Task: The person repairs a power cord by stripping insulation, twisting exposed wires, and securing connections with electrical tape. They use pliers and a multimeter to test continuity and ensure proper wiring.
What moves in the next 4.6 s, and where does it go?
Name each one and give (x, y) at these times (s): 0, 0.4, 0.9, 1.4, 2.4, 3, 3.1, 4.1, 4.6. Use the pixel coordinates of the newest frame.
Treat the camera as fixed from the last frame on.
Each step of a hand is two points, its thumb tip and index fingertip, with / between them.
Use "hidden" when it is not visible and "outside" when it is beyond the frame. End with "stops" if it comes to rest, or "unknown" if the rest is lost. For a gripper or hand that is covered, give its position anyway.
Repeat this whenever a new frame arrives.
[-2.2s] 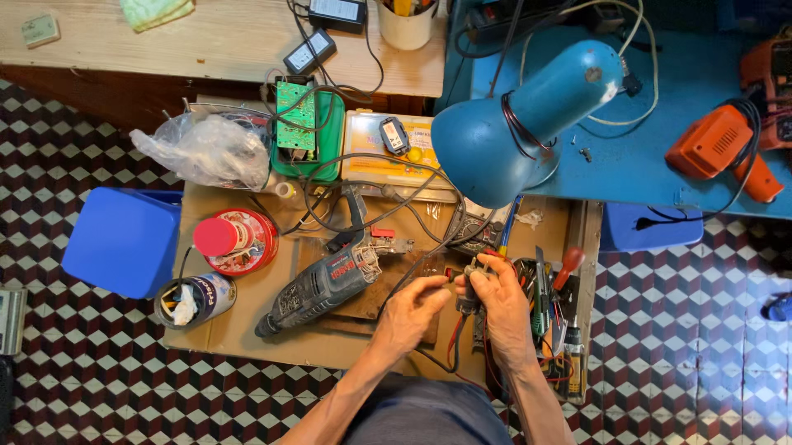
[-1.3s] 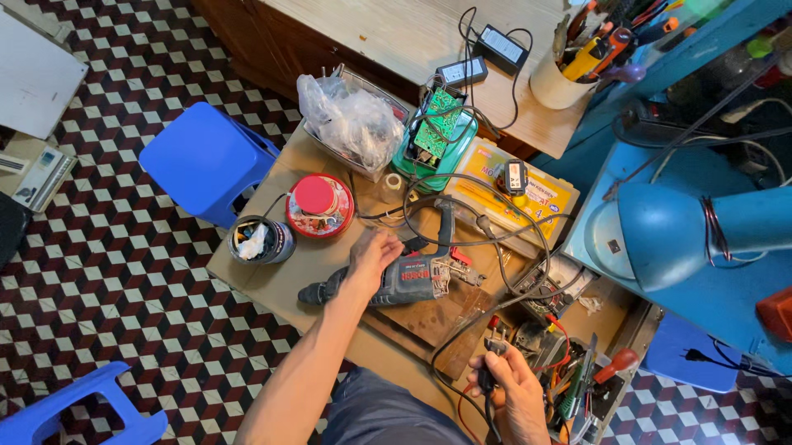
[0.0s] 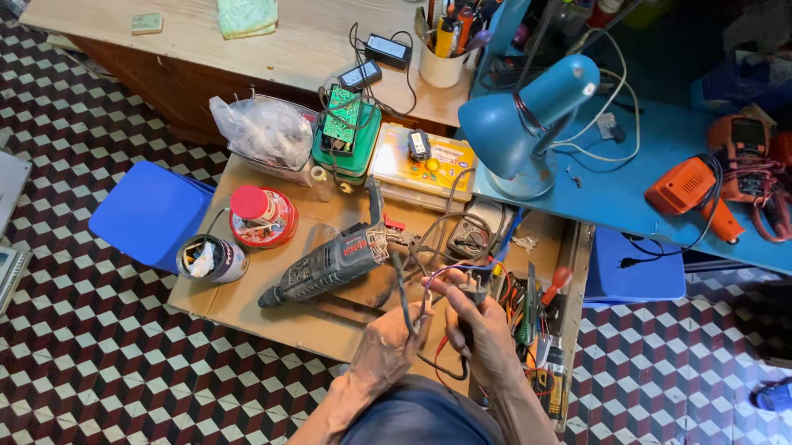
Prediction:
black power cord with plug: (427, 260) (447, 270) (439, 265) (410, 281) (452, 256) (465, 198) (449, 231) (426, 258) (393, 276)
left hand: (420, 326)/(428, 312) (419, 355)/(434, 337) (452, 282)/(462, 284) (425, 328)/(449, 323) (458, 262)/(456, 264) (319, 149)/(327, 149) (325, 163)/(332, 162) (203, 184)/(217, 189) (21, 220)/(37, 225)
right hand: (456, 293)/(448, 276) (468, 304)/(463, 301) (440, 313)/(436, 312) (475, 294)/(474, 288) (478, 266)/(473, 269) (568, 316)/(563, 317) (512, 297)/(507, 307) (450, 264)/(446, 270) (421, 274)/(426, 275)

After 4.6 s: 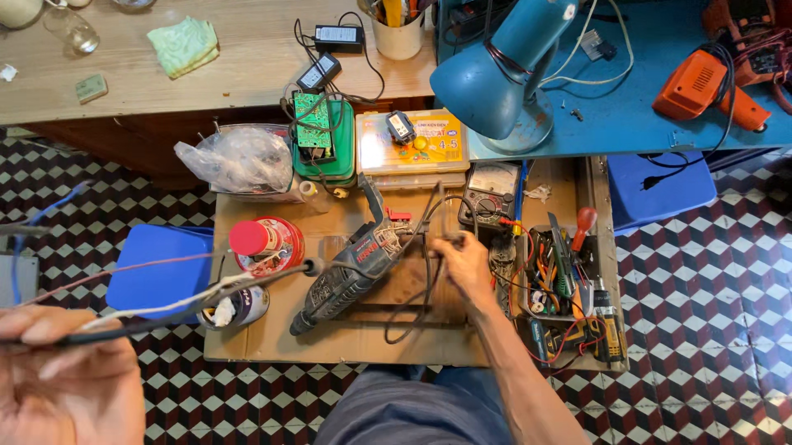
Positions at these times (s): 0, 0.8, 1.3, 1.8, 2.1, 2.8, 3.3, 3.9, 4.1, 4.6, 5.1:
black power cord with plug: (415, 253) (444, 259) (433, 257) (431, 249) (441, 241) (476, 213) (475, 212) (476, 213) (478, 210) (478, 209) (480, 204)
left hand: (1, 341)/(21, 340) (115, 243)/(128, 242) (189, 254)/(200, 252) (248, 259)/(259, 259) (318, 231)/(333, 235) (455, 208)/(457, 208) (464, 211)/(464, 202) (454, 193)/(466, 204) (465, 202)/(471, 197) (464, 197)/(473, 200) (465, 189)/(470, 208)
right hand: (438, 240)/(443, 239) (631, 242)/(634, 244) (530, 254)/(539, 239) (486, 238)/(502, 227) (476, 237)/(492, 235) (476, 236)/(484, 228) (469, 229)/(480, 223) (473, 224)/(480, 216) (475, 223)/(482, 212) (474, 222)/(481, 212) (467, 223)/(474, 213)

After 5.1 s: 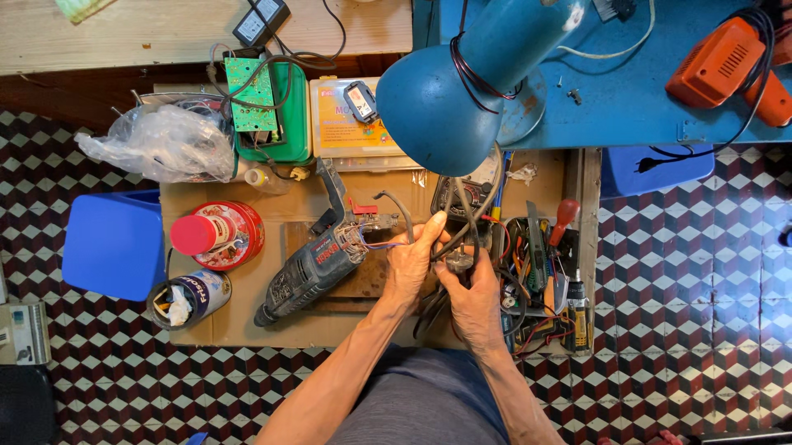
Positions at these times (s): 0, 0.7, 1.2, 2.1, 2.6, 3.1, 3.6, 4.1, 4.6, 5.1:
black power cord with plug: (455, 239) (462, 244) (425, 268) (416, 267) (435, 285) (425, 287) (422, 276) (424, 281) (421, 285) (415, 284)
left hand: (439, 219)/(445, 238) (376, 209)/(403, 203) (299, 220)/(343, 208) (402, 286)/(411, 272) (345, 266)/(362, 260) (355, 275)/(370, 250) (338, 276)/(348, 246) (351, 279)/(360, 251) (360, 268)/(363, 253) (395, 274)/(401, 266)
right hand: (439, 266)/(448, 249) (483, 259)/(492, 255) (468, 281)/(476, 252) (406, 301)/(411, 264) (451, 298)/(451, 282) (436, 297)/(434, 276) (442, 293)/(447, 254) (445, 273)/(425, 280) (448, 271)/(432, 284) (402, 293)/(403, 266)

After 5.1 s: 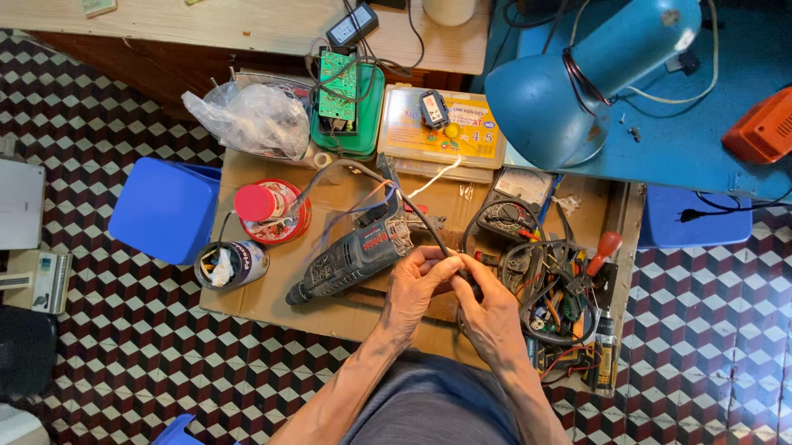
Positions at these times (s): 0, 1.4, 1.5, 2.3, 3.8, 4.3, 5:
black power cord with plug: (468, 274) (478, 285) (478, 286) (469, 272) (459, 278) (454, 300) (459, 278)
left hand: (450, 262)/(454, 257) (456, 243)/(459, 235) (456, 243)/(460, 236) (446, 232)/(455, 229) (443, 244)/(445, 244) (367, 240)/(375, 239) (338, 263)/(346, 261)
right hand: (457, 279)/(459, 256) (479, 306)/(471, 298) (479, 306)/(470, 298) (476, 287)/(465, 286) (467, 294)/(456, 301) (433, 313)/(432, 299) (574, 302)/(595, 293)

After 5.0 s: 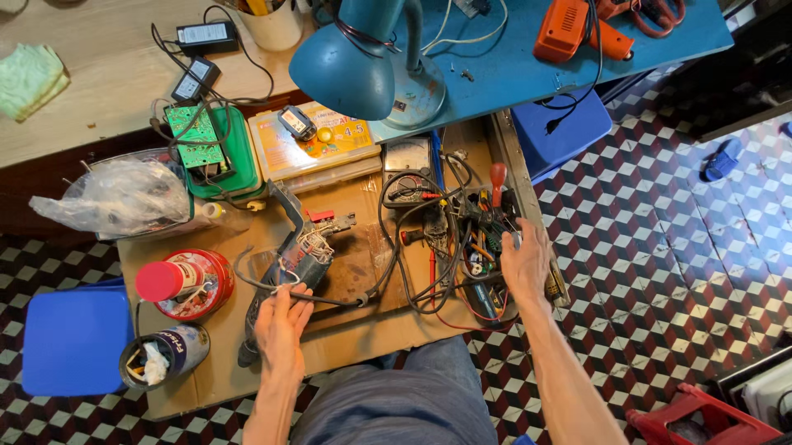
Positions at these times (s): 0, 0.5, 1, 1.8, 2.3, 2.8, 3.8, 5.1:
black power cord with plug: (396, 257) (385, 235) (375, 242) (392, 277) (393, 288) (403, 291) (383, 260) (360, 207)
left hand: (277, 289)/(287, 286) (218, 270)/(228, 263) (248, 289)/(257, 282) (338, 247)/(340, 224) (374, 251)/(382, 233) (375, 264)/(390, 252) (361, 229)/(370, 243) (335, 144)/(365, 162)
right hand: (504, 236)/(517, 221) (559, 246)/(556, 241) (512, 279)/(499, 271) (428, 278)/(411, 272) (396, 301)/(391, 300) (409, 299)/(411, 286) (400, 237)/(396, 245) (357, 219)/(358, 219)

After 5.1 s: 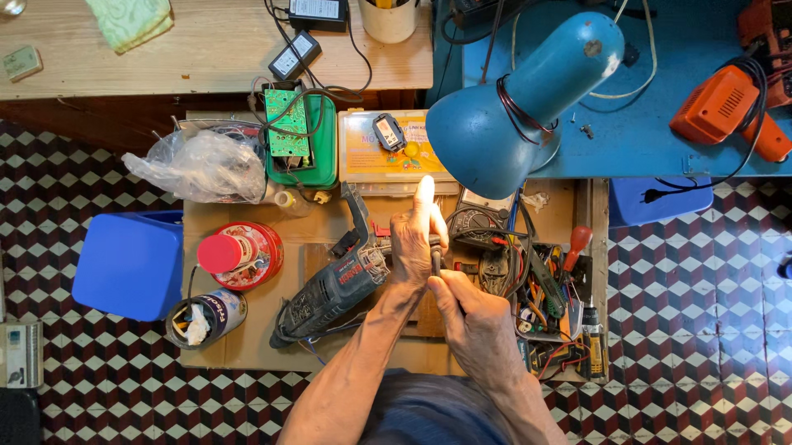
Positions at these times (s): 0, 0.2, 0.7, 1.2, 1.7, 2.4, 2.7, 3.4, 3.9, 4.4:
black power cord with plug: (438, 266) (445, 269) (454, 280) (455, 283) (442, 276) (442, 292) (445, 298) (455, 299) (465, 309) (462, 310)
left hand: (426, 191)/(450, 212) (422, 190)/(439, 245) (439, 204)/(449, 255) (414, 205)/(436, 257) (413, 204)/(437, 253) (405, 213)/(430, 263) (405, 228)/(423, 245) (449, 288)/(456, 276) (451, 299)/(460, 285) (445, 300)/(451, 297)
right hand: (435, 284)/(433, 280) (444, 283)/(444, 275) (478, 257)/(468, 269) (468, 265)/(456, 279) (439, 292)/(438, 291) (444, 314)/(441, 305) (451, 318)/(440, 307) (458, 322)/(451, 309) (520, 263)/(498, 248) (509, 273)/(496, 260)

